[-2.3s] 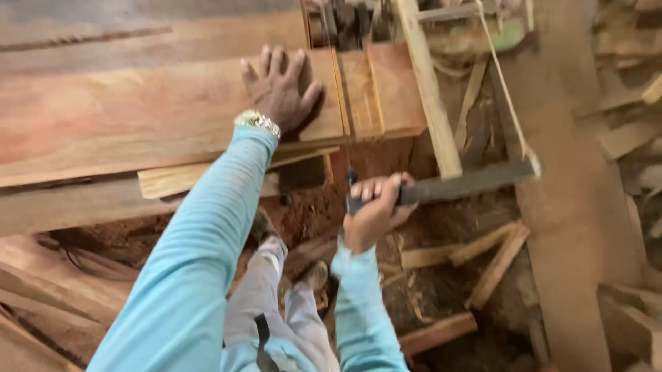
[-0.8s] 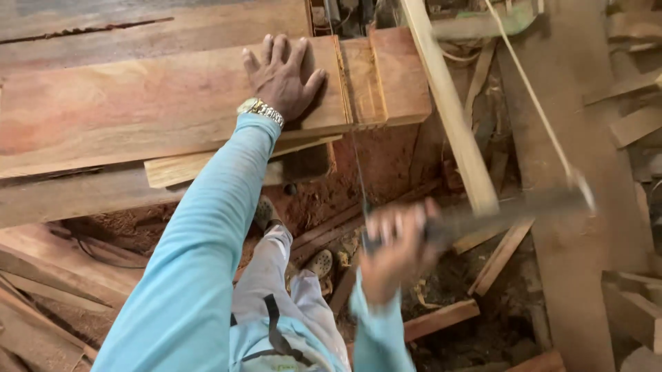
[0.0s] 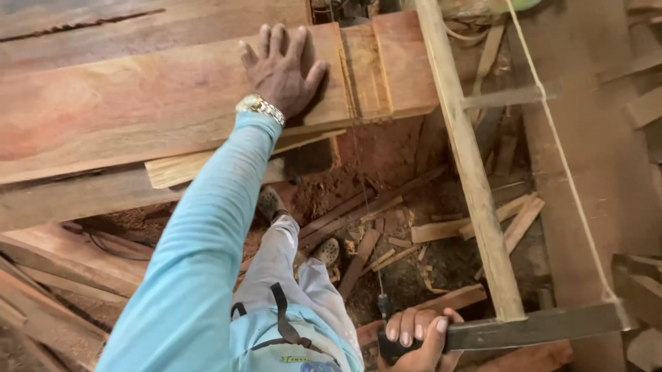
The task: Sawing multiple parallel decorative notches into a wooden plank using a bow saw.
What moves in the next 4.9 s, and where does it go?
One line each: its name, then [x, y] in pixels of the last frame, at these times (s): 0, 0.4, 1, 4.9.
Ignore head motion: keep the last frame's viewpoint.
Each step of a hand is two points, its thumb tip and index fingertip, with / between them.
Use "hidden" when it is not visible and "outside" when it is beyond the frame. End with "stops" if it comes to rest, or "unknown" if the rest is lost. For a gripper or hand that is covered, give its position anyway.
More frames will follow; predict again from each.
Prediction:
wooden frame bow saw: [463, 150] [449, 65] [454, 79] [459, 101]
wide reddish notched plank: [191, 98] [194, 100] [204, 100] [213, 95]
left hand: [322, 63]/[301, 28] [323, 59]/[302, 24] [324, 65]/[305, 28] [326, 54]/[309, 47]
right hand: [433, 319]/[442, 313] [415, 150]/[420, 148] [415, 155]/[418, 153] [418, 182]/[423, 173]

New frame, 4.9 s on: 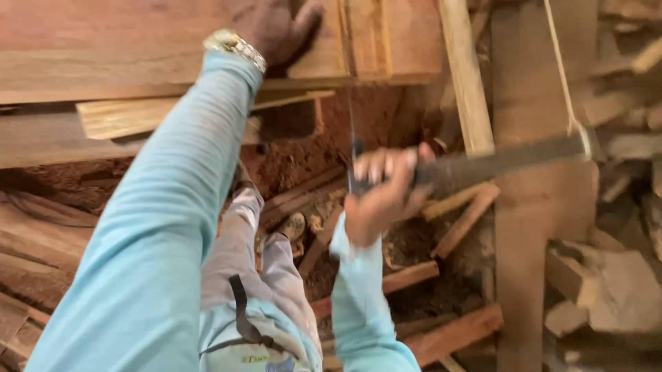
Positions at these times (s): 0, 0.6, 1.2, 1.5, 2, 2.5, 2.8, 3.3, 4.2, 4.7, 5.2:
wooden frame bow saw: [465, 83] [465, 34] [453, 6] [458, 132] [459, 81] [454, 27] [461, 130] [467, 104] [447, 97] [458, 137] [462, 136]
wide reddish notched plank: [176, 43] [152, 23] [139, 35] [141, 32] [152, 32] [140, 29] [162, 43] [165, 38] [156, 37] [158, 34] [171, 37]
left hand: [317, 9]/outside [314, 1]/outside outside [312, 1]/outside [313, 8]/outside outside [313, 6]/outside [313, 16]/outside [313, 13]/outside [313, 14]/outside [314, 18]/outside
right hand: [410, 169]/[416, 159] [410, 166]/[422, 157] [400, 148]/[413, 144] [411, 294]/[404, 295] [409, 216]/[419, 204] [400, 142]/[411, 137] [419, 294]/[425, 293] [410, 258]/[428, 247] [392, 219]/[400, 217] [411, 288]/[423, 280] [403, 276]/[425, 263]

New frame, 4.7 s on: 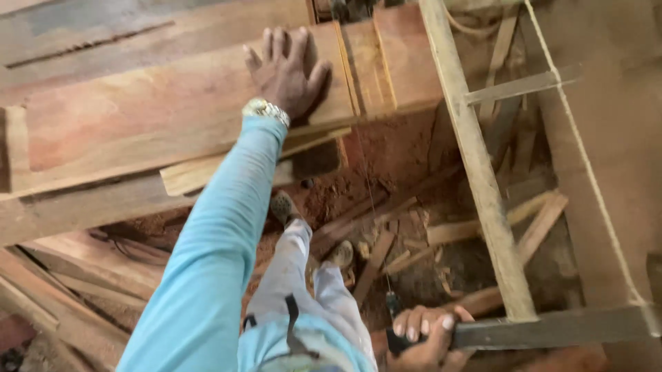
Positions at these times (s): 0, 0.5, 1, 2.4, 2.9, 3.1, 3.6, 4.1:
wooden frame bow saw: [474, 150] [474, 150] [467, 102] [474, 113] [464, 82] [476, 129] [480, 45] outside
wide reddish notched plank: [207, 106] [216, 107] [213, 109] [206, 105] [213, 117] [215, 112] [194, 118] [177, 128]
left hand: [325, 65]/[303, 31] [326, 68]/[305, 36] [323, 65]/[301, 34] [331, 61]/[309, 30] [335, 66]/[313, 37] [337, 68]/[314, 37] [331, 67]/[310, 37] [297, 67]/[280, 40]
right hand: [447, 305]/[459, 296] [433, 292]/[455, 278] [427, 206]/[444, 197] [451, 285]/[472, 274] [444, 214]/[458, 204] [459, 298]/[471, 289] [473, 232]/[471, 237] [398, 33]/[405, 40]

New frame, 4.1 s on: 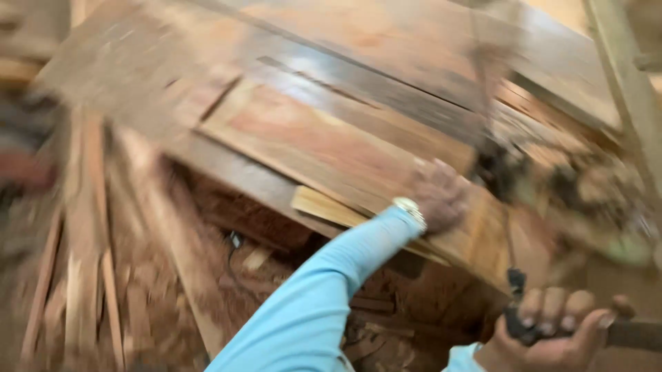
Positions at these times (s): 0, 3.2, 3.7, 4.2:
wooden frame bow saw: [621, 93] [557, 30] stops
wide reddish notched plank: [346, 165] [348, 148] [362, 143] hidden
right hand: [601, 310]/[593, 307] [649, 271]/[606, 237] [628, 278]/[594, 244] [492, 228]/[516, 211]

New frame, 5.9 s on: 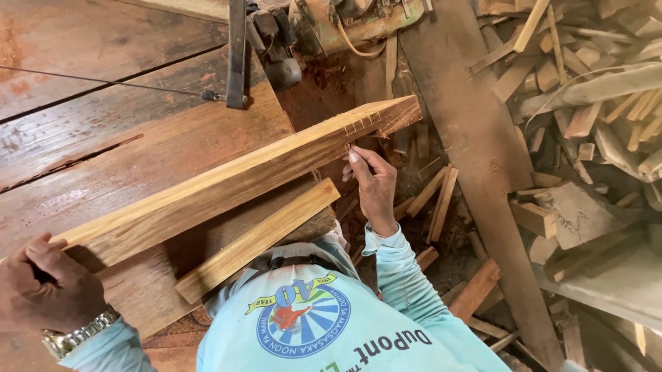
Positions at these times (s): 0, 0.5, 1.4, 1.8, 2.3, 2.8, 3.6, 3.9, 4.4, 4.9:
wooden frame bow saw: [217, 10] [217, 10] [217, 10] [217, 10] [217, 10] [217, 10] outside [22, 48] outside [514, 207]
wide reddish notched plank: [207, 191] [204, 193] [199, 190] [182, 164] [200, 197] [190, 198] [186, 207] [193, 206] [198, 215] [163, 190]
left hand: [31, 259]/[48, 247] [29, 262]/[46, 250] [60, 243]/[63, 244] [41, 130]/[49, 154] [103, 162]/[94, 192] [155, 160]/[147, 151] [182, 162]/[174, 158] [180, 162]/[174, 157] [189, 167]/[179, 151] [279, 107]/[268, 86]
right hand: [353, 154]/[347, 146] [353, 147]/[349, 152] [406, 108]/[385, 95] [413, 110]/[403, 99] [391, 91]/[389, 102] [367, 88]/[373, 85] [241, 58]/[244, 63] [273, 69]/[275, 78] [393, 198]/[387, 211] [434, 228]/[418, 239]

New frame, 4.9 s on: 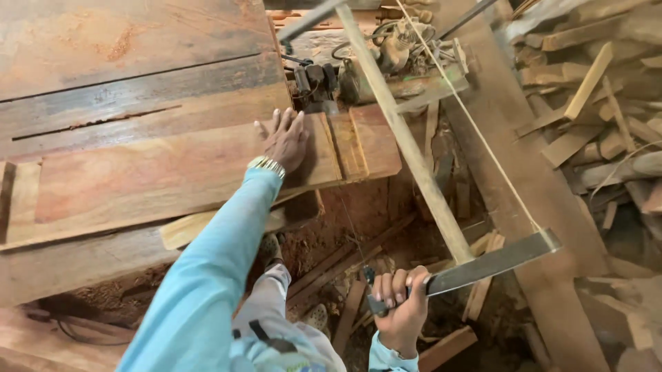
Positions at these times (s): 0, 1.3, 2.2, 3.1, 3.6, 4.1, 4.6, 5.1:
wooden frame bow saw: [398, 124] [414, 133] [424, 184] [417, 158] [400, 108] [416, 175] [428, 164] [425, 126]
wide reddish notched plank: [186, 174] [199, 158] [216, 158] [217, 157] [198, 148] [212, 156] [221, 145] [206, 147]
left hand: [304, 131]/[302, 114] [312, 122]/[306, 103] [316, 123]/[311, 107] [316, 118]/[310, 101] stops
right hand: [428, 274]/[409, 285] [398, 245]/[389, 259] [408, 307]/[406, 302] [406, 279]/[410, 266] [383, 193]/[389, 186] [413, 317]/[417, 308] [407, 293]/[422, 278] [390, 213]/[403, 206]

